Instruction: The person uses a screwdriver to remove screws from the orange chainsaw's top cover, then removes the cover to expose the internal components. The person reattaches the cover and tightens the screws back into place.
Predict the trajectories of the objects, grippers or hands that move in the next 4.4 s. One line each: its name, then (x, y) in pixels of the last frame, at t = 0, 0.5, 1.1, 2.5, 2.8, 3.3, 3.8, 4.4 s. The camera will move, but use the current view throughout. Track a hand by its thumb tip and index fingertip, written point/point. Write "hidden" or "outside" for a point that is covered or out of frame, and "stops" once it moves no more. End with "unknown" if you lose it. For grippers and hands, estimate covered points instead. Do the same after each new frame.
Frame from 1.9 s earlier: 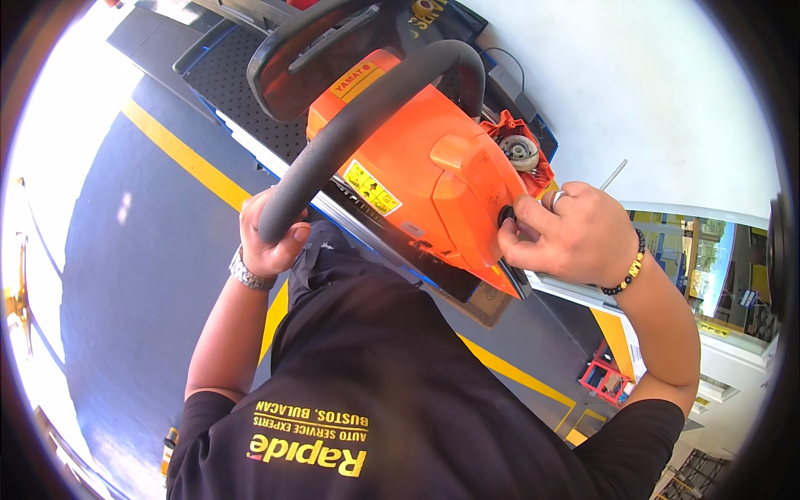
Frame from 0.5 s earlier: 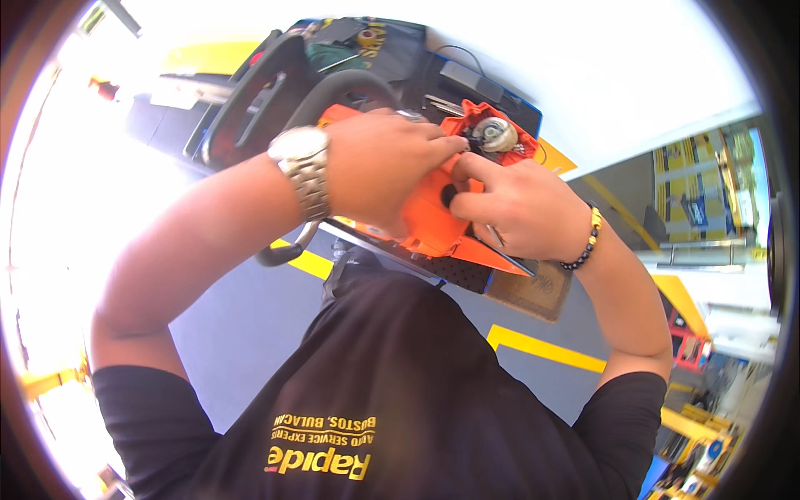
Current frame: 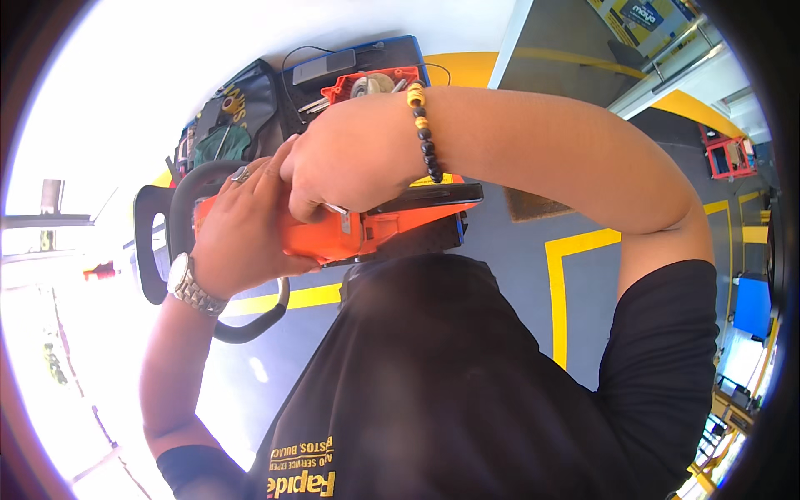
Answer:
orange chainsaw: (306, 235) (305, 234) (315, 234) (346, 249) (315, 210) (316, 203) (308, 204) (309, 203)
silver L-shaped hex key: (339, 212) (305, 206) (360, 67) hidden (315, 159) (390, 289) (371, 287) (372, 290)
black chainsaw cover knob: (311, 203) (291, 212) (295, 215) hidden (290, 212) (292, 226) stops
left hand: (307, 262)/(299, 152) (296, 264)/(288, 172) (304, 264)/(297, 177) (296, 270)/(283, 181) (289, 271)/(289, 191) (298, 281)/(293, 205) (286, 249)/(284, 206) (272, 238)/(277, 216)
right hand: (344, 194)/(329, 208) (315, 206)/(311, 195) (319, 194)/(303, 213) (302, 188)/(296, 176) (340, 170)/(345, 152) (352, 285)/(367, 272) (334, 279)/(351, 274) (333, 281)/(352, 275)

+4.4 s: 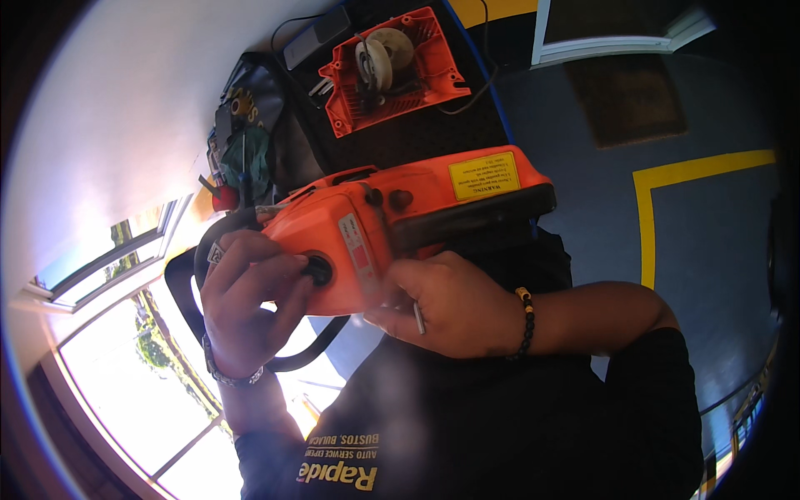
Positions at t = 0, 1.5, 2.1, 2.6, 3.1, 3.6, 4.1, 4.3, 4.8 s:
orange chainsaw: (331, 234) (334, 232) (331, 228) (330, 237) (331, 238) (328, 238) (357, 264) (356, 264) (350, 264)
silver L-shaped hex key: (419, 319) (425, 310) (421, 307) (463, 264) (471, 240) hidden hidden hidden hidden
black chainsaw cover knob: (318, 269) (324, 260) (319, 261) (315, 265) (317, 267) (319, 267) (338, 251) (331, 256) (320, 257)
left hand: (302, 283)/(295, 269) (318, 271)/(301, 276) (315, 266)/(295, 275) (314, 271)/(294, 277) (304, 282)/(308, 254) (312, 281)/(309, 254) (327, 265)/(332, 240) (329, 269)/(331, 238) (321, 267)/(320, 239)
right hand: (373, 318)/(397, 301) (380, 313)/(401, 295) (377, 311)/(379, 248) (413, 288)/(369, 249) (419, 272)/(373, 241) (385, 284)/(350, 199) (395, 276)/(343, 187) (378, 283)/(341, 193) (372, 287)/(334, 194)

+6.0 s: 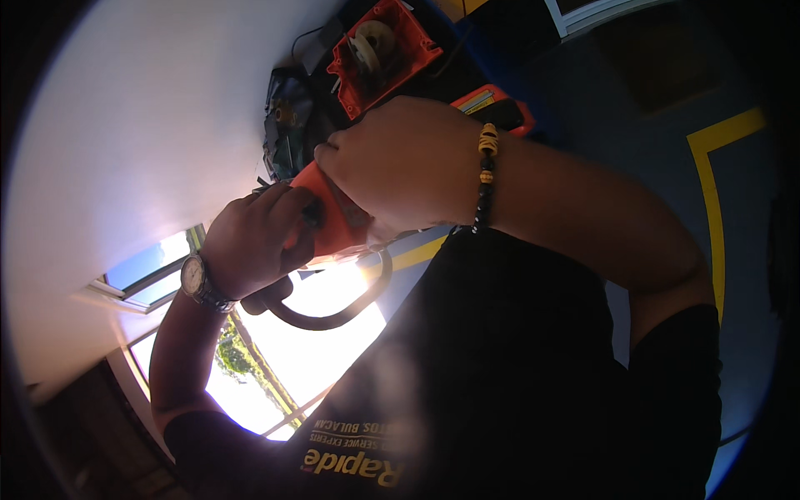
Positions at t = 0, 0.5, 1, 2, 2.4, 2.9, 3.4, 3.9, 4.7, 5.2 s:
orange chainsaw: (338, 212) (331, 205) (331, 216) (328, 225) (323, 222) (326, 219) (330, 213) (333, 199) (339, 199) (341, 219)
silver L-shaped hex key: (479, 100) (488, 96) (471, 90) (451, 102) (449, 101) (446, 100) (429, 133) (410, 170) (417, 137) (424, 139)
black chainsaw cover knob: (312, 214) (301, 219) (297, 223) hidden hidden (295, 217) hidden hidden hidden (322, 216)
left hand: (304, 231)/(303, 208) (304, 237)/(303, 214) (310, 235)/(298, 217) (298, 241)/(300, 218) (291, 241)/(291, 214) (303, 237)/(293, 221) (296, 250)/(310, 208) (293, 229)/(303, 206) (316, 222)/(305, 216) (299, 232)/(310, 205)
right hand: (379, 233)/(356, 161) (369, 200)/(358, 149) (352, 207)/(360, 158) (332, 239)/(359, 184) (338, 235)/(358, 177) (343, 224)/(352, 175) (360, 206)/(350, 153) (381, 182)/(384, 135) (375, 162)/(387, 119) (380, 165)/(379, 122)

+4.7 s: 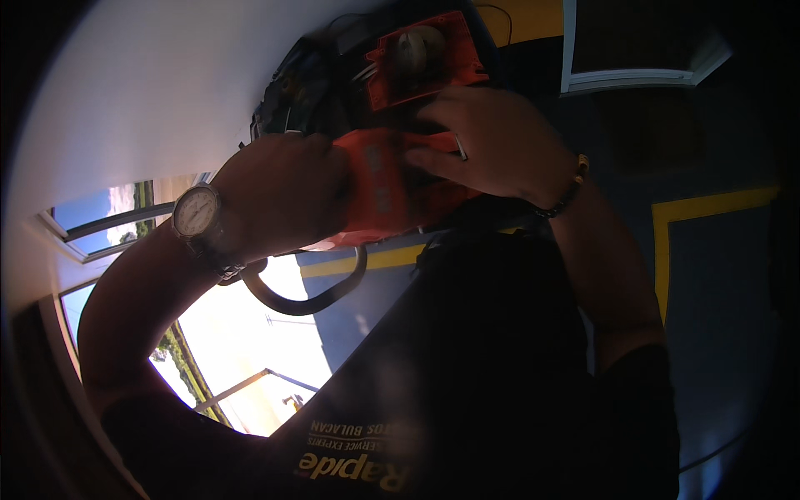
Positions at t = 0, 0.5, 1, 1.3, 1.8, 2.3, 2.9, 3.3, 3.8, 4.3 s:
orange chainsaw: (362, 185) (358, 206) (358, 222) (381, 198) (371, 176) (364, 180) (364, 184) (359, 182) stops
silver L-shaped hex key: (461, 149) (470, 152) (474, 143) (517, 131) (627, 196) hidden hidden hidden hidden hidden
left hand: (329, 203)/(316, 193) (306, 208)/(334, 182) (340, 195)/(341, 176) (337, 199)/(331, 183) (335, 213)/(331, 191) (339, 225)/(330, 197) (346, 227)/(328, 197) (334, 236)/(328, 194) (338, 227)/(332, 194) (335, 228)/(329, 194)
right hand: (415, 159)/(433, 122) (419, 163)/(425, 122) (425, 158)/(434, 121) (458, 137)/(468, 102) (615, 188)/(611, 175) (599, 220)/(597, 219) (588, 219)/(587, 221) (581, 218)/(580, 218) stops

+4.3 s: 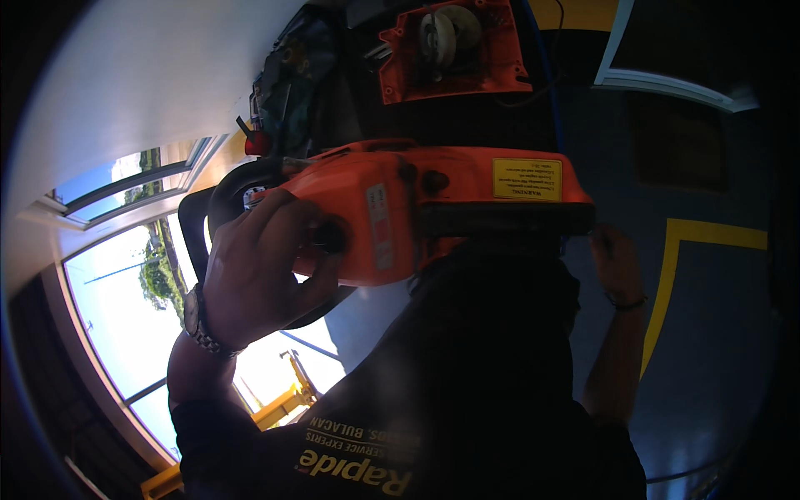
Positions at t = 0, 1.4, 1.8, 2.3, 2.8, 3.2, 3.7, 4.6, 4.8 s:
black chainsaw cover knob: (329, 235) (331, 235) (331, 233) (334, 233) (331, 233) (348, 226) (327, 230) stops
left hand: (323, 255)/(316, 222) (323, 253)/(316, 222) (321, 252)/(320, 223) (307, 246)/(315, 232) (310, 242)/(319, 231) (322, 241)/(343, 230) (302, 235)/(306, 212) (334, 245)/(310, 231) (327, 241)/(313, 232)

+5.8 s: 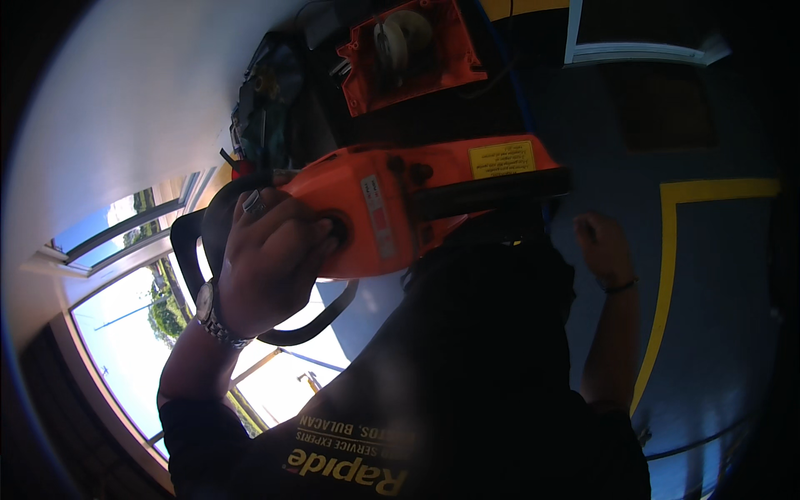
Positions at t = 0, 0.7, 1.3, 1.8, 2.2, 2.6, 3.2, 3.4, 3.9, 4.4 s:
orange chainsaw: (348, 203) (338, 218) (337, 216) (336, 220) (355, 220) (352, 221) (313, 274) (336, 264) (301, 238) (284, 239)
silver L-shaped hex key: hidden hidden hidden hidden hidden hidden (445, 132) (395, 240) (379, 199) (417, 70)
black chainsaw cover knob: (334, 231) (319, 243) stops
left hand: (321, 238)/(322, 232) (352, 279)/(325, 164) (343, 288)/(322, 168) (348, 300)/(315, 178) (375, 291)/(345, 172) (370, 287)/(339, 170) (353, 275)/(336, 170) (373, 266)/(345, 159) (338, 288)/(304, 234) (316, 306)/(287, 291)
right hand: (579, 224)/(578, 219) (583, 201)/(582, 198) (581, 204)/(580, 200) (592, 204)/(590, 200) (587, 202)/(583, 200) (603, 206)/(600, 200) (342, 234)/(329, 212) (359, 221)/(354, 208) (300, 157)/(276, 132) (434, 48)/(451, 57)

